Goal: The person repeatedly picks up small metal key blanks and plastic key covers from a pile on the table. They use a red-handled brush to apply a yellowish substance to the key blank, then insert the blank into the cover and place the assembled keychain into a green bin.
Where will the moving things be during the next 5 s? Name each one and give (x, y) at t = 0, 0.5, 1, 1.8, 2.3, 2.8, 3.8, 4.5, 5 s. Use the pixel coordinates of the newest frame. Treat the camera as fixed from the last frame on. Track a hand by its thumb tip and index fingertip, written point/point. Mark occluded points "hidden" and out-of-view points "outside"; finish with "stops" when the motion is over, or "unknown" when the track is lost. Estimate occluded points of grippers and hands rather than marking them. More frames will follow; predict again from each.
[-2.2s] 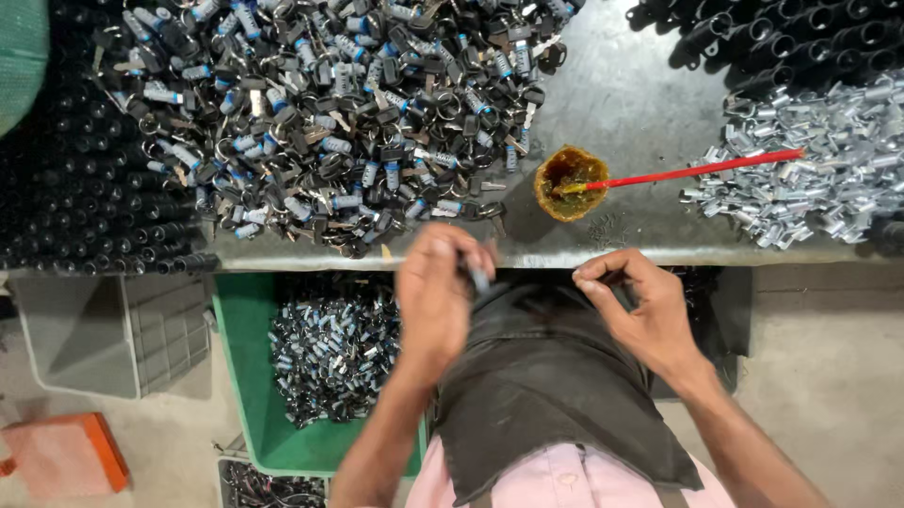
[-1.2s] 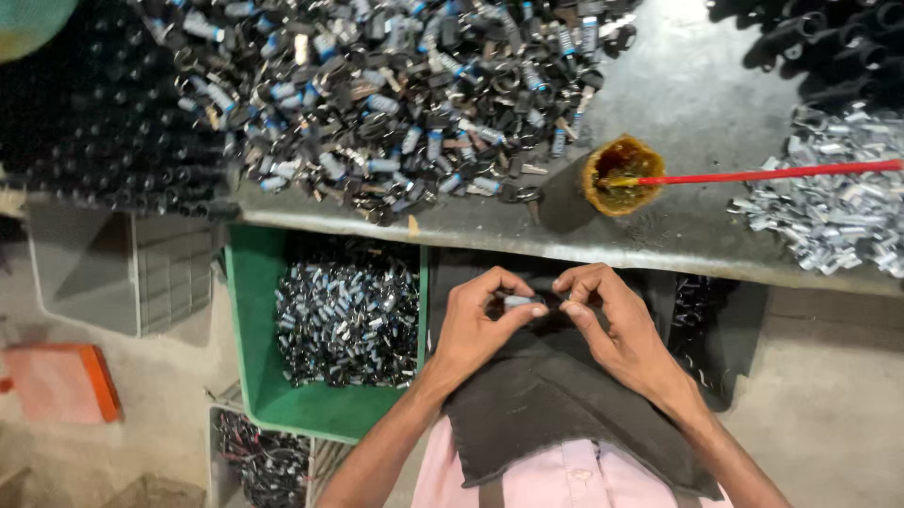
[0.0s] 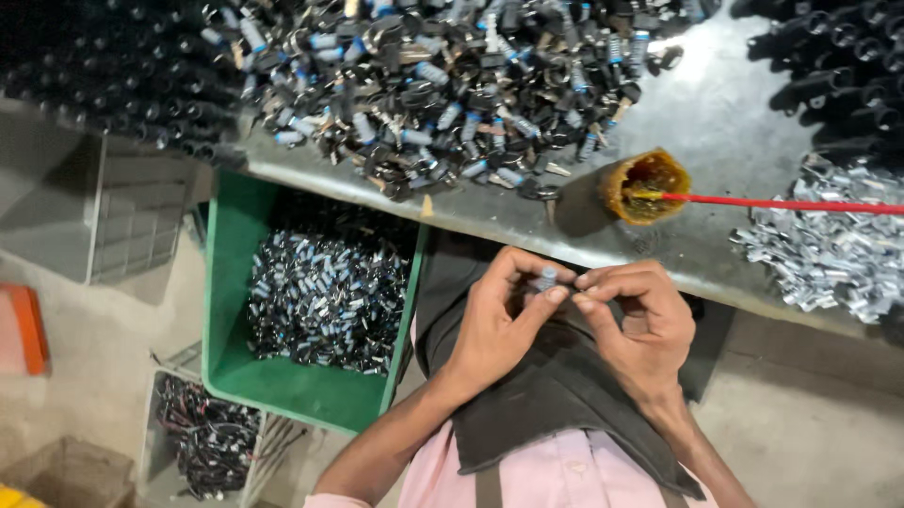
red-handled brush: (770, 203) (770, 203) (770, 203) (775, 261) (795, 184) stops
grey-blue lock cylinder with keys: (545, 281) (561, 280) (572, 294) (583, 219) hidden hidden hidden hidden hidden
grey-blue lock cylinder with keys: hidden hidden hidden hidden hidden (451, 209) (548, 256) stops
left hand: (557, 290)/(554, 276) (550, 286)/(557, 271) (557, 291)/(575, 283) (570, 221)/(586, 216) (499, 189)/(494, 167) (471, 223)/(444, 201) (542, 263)/(556, 257) (524, 191)/(530, 174) (566, 244)/(577, 234)
right hand: (582, 299)/(598, 295) (571, 300)/(585, 294) (601, 306)/(640, 257) (759, 243)/(754, 243) (679, 259)/(682, 239) (638, 258)/(648, 230) (601, 284)/(612, 280) (597, 287)/(602, 281) (626, 288)/(622, 287)

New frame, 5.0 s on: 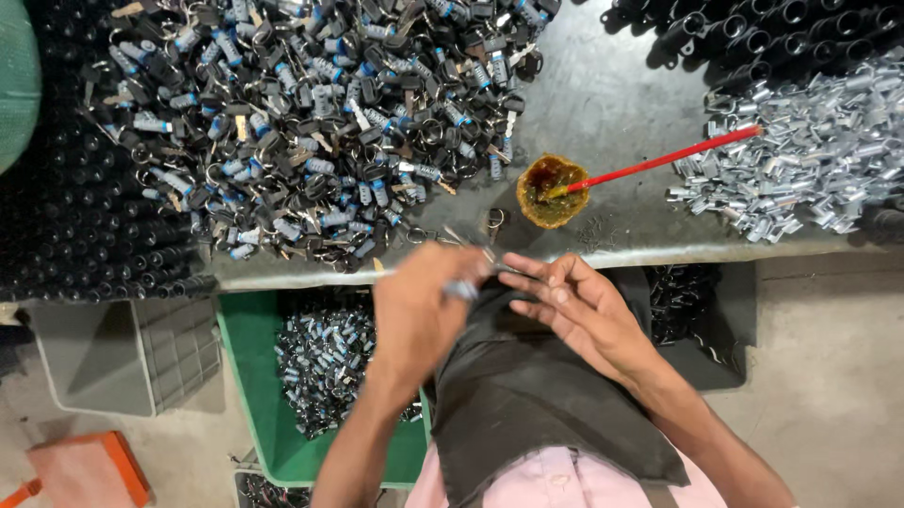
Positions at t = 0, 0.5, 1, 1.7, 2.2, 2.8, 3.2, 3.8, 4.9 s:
red-handled brush: (653, 162) (653, 162) (653, 162) (653, 162) (653, 162) (612, 184) (659, 226) (610, 166) (610, 166)
grey-blue lock cylinder with keys: (460, 289) (506, 315) (537, 327) (559, 275) (530, 285) (494, 238) (498, 240) hidden hidden
grey-blue lock cylinder with keys: (445, 234) (445, 234) (445, 234) (445, 234) (445, 234) (445, 234) (445, 234) (445, 234) (496, 295)
black-headed keys on a ring: (494, 265) (698, 265) hidden hidden hidden hidden hidden hidden hidden
left hand: (481, 270)/(485, 258) (510, 326)/(513, 314) (540, 332)/(550, 314) (550, 292)/(558, 270) (518, 298)/(530, 283) (480, 250)/(487, 241) (476, 254)/(492, 245) (416, 288)/(401, 270) (501, 309)/(508, 288)
right hand: (554, 291)/(553, 290) (744, 253)/(734, 270) outside (587, 290)/(597, 281) (546, 303)/(556, 287) (627, 192)/(628, 175) (658, 211)/(659, 209) (573, 286)/(567, 259) (524, 306)/(528, 297)

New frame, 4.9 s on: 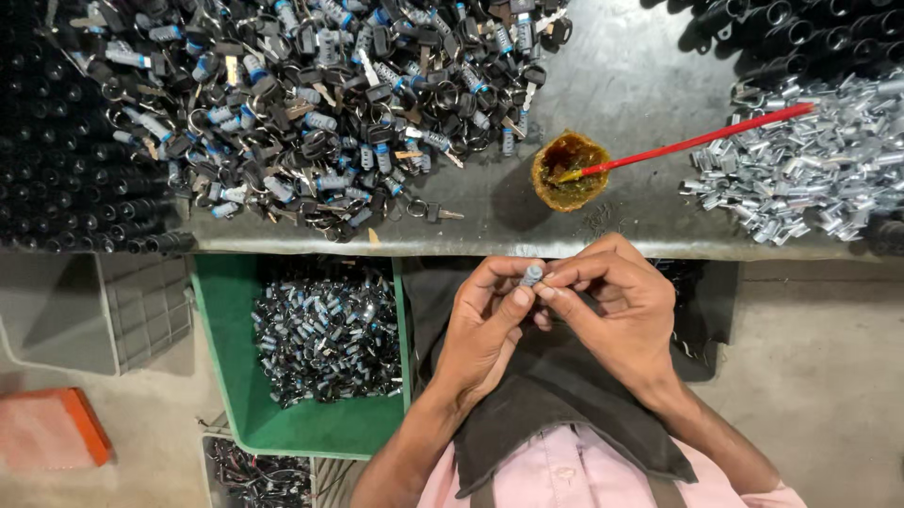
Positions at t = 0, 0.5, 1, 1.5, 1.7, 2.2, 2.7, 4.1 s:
red-handled brush: (685, 144) (685, 144) (685, 144) (676, 171) (702, 200) (676, 150) (679, 120) (679, 120)
grey-blue lock cylinder with keys: (531, 277) (528, 275) (535, 284) (515, 206) (518, 199) hidden hidden hidden
grey-blue lock cylinder with keys: hidden hidden hidden hidden hidden hidden (447, 190) (546, 297)
left hand: (525, 293)/(532, 271) (519, 287)/(531, 267) (524, 291)/(543, 274) (499, 217)/(510, 211) (496, 215)/(513, 210) (430, 254)/(426, 237) (436, 200)/(433, 183) (532, 296)/(554, 283)
right hand: (550, 291)/(555, 281) (543, 289)/(554, 280) (549, 300)/(567, 266) (675, 177)/(679, 162) (703, 193)/(697, 189) (658, 162)/(662, 154) (635, 266)/(637, 230) (559, 303)/(585, 257)

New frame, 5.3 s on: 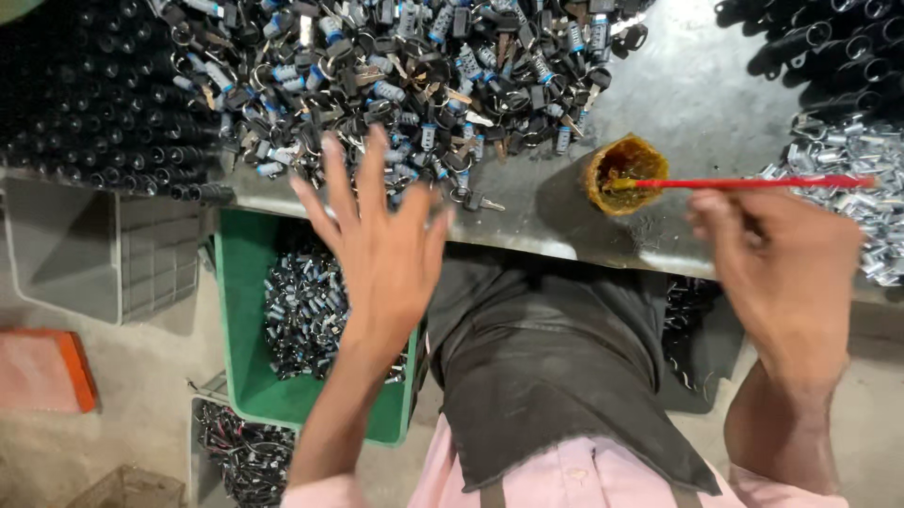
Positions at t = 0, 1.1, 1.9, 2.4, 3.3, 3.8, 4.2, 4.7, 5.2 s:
red-handled brush: (740, 182) (754, 158) stops
grey-blue lock cylinder with keys: hidden (545, 271) (559, 234) (569, 267) (571, 275) (565, 274) (557, 267) (568, 276) (572, 280)
left hand: (444, 220)/(423, 209) (572, 280)/(569, 278) (566, 245)/(568, 224) (563, 283)/(554, 262) (567, 282)/(550, 268) (566, 284)/(579, 268) (555, 279)/(571, 258) (560, 286)/(583, 263) (554, 289)/(575, 270)
right hand: (704, 208)/(705, 190) (607, 293)/(608, 278) (592, 262)/(600, 253) (583, 280)/(597, 273) (587, 291)/(605, 287) (598, 285)/(609, 281) (578, 289)/(589, 280) (591, 294)/(599, 283) (656, 261)/(705, 203)

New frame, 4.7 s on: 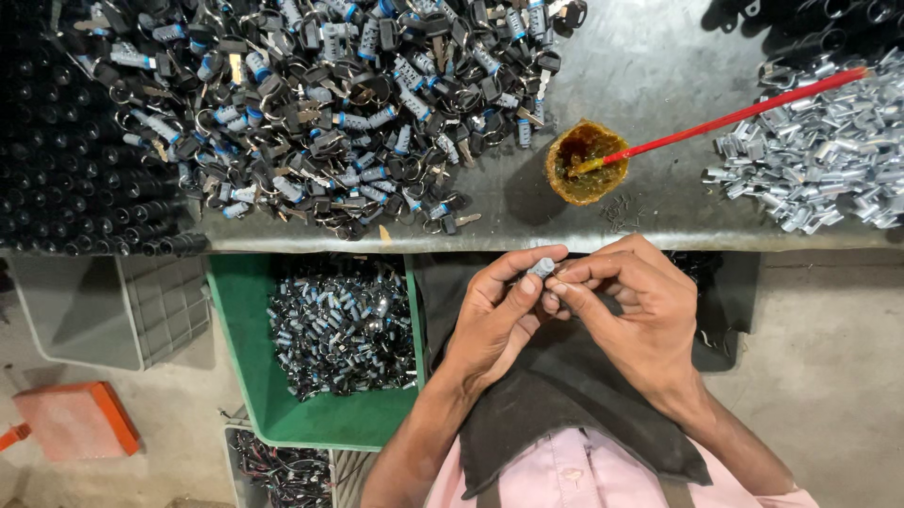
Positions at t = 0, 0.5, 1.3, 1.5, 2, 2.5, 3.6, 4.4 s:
red-handled brush: (718, 121) (718, 121) (758, 217) (706, 196) (708, 185) (708, 185) (764, 214) (702, 148)
grey-blue lock cylinder with keys: (541, 270) (544, 273) (523, 224) hidden hidden hidden hidden hidden
grey-blue lock cylinder with keys: (448, 148) (448, 148) (448, 148) (448, 148) (454, 148) (513, 258) (541, 204) hidden
left hand: (533, 280)/(557, 253) (525, 286)/(547, 263) (507, 244)/(521, 218) (439, 336)/(434, 319) (464, 156)/(445, 145) (502, 268)/(514, 249) (516, 216)/(533, 211) (435, 216)/(426, 199)
right hand: (565, 286)/(571, 273) (622, 245)/(667, 178) (721, 191)/(724, 189) (658, 227)/(657, 199) (550, 264)/(546, 224) (548, 284)/(555, 275) (723, 198)/(719, 195) (641, 239)/(639, 214)

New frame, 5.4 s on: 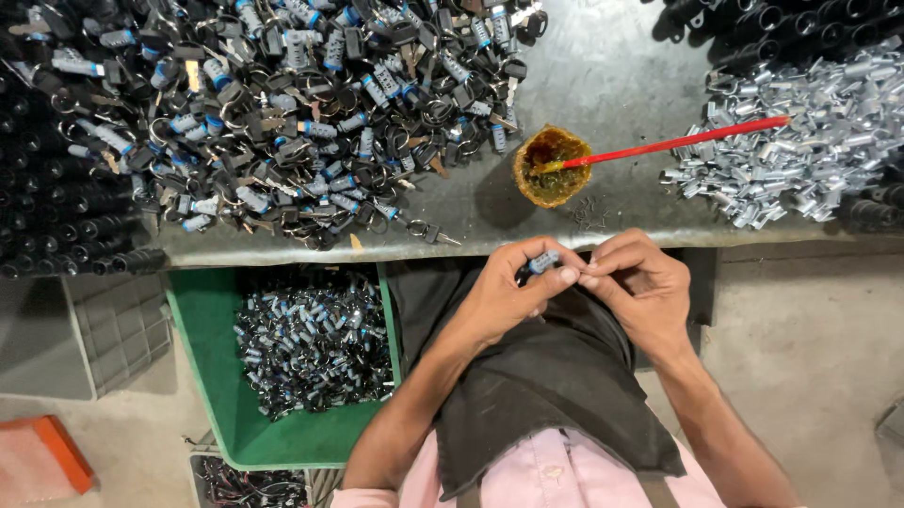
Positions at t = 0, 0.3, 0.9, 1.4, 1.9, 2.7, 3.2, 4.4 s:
grey-blue lock cylinder with keys: (542, 262) (537, 256) (492, 226) (507, 248) (518, 233) (534, 255) (535, 255) (509, 224)
left hand: (572, 273)/(577, 272) (553, 262)/(550, 266) (497, 239)/(500, 215) (526, 258)/(527, 245) (528, 240)/(528, 218) (527, 264)/(540, 247) (527, 263)/(539, 246) (492, 236)/(502, 227)
right hand: (586, 277)/(596, 268) (566, 273)/(570, 264) (545, 240)/(553, 233) (549, 249)/(552, 239) (580, 245)/(588, 240) (553, 268)/(560, 257) (553, 270)/(562, 259) (645, 167)/(658, 140)

